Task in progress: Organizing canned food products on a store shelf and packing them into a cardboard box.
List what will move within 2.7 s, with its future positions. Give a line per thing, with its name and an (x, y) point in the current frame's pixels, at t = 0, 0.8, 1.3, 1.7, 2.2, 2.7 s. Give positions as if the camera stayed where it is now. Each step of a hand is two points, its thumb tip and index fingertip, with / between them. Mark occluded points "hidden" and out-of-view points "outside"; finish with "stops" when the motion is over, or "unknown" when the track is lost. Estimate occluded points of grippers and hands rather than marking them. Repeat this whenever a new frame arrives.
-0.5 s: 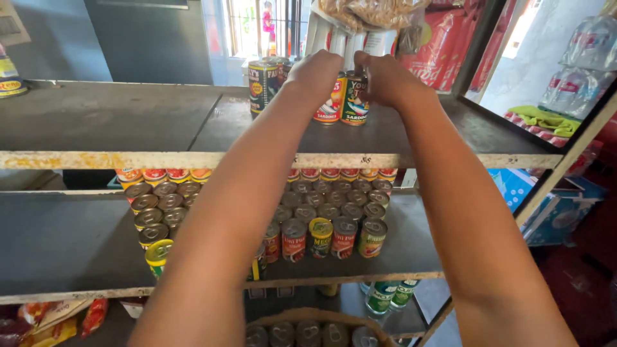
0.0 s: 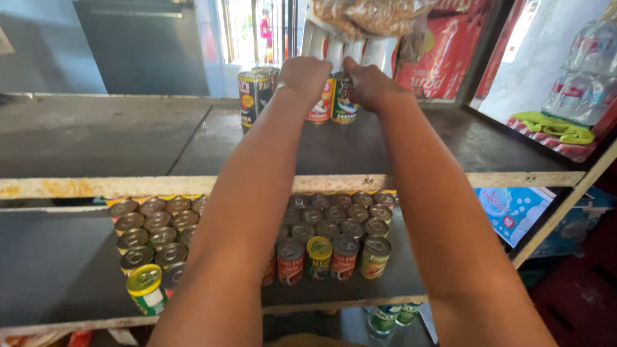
red and yellow sardine can: (321, 100) hidden hidden hidden (277, 114) hidden
dark Young's Town sardine can: (344, 98) hidden hidden hidden hidden (330, 93)
light green sardine can: hidden (184, 300) (201, 293) (209, 301) (130, 169) (215, 134)
dark green can with yellow stripe: (245, 284) (245, 284) (249, 282) (252, 285) (343, 117) (291, 129)
left hand: (315, 84)/(320, 77) (201, 279)/(196, 260) (210, 313)/(200, 291) (213, 318)/(206, 301) (186, 200)/(119, 185) (216, 138)/(209, 96)
right hand: (351, 99)/(349, 71) (309, 278)/(302, 261) (244, 310)/(249, 289) (246, 308)/(255, 297) (333, 165)/(364, 138) (294, 137)/(295, 105)

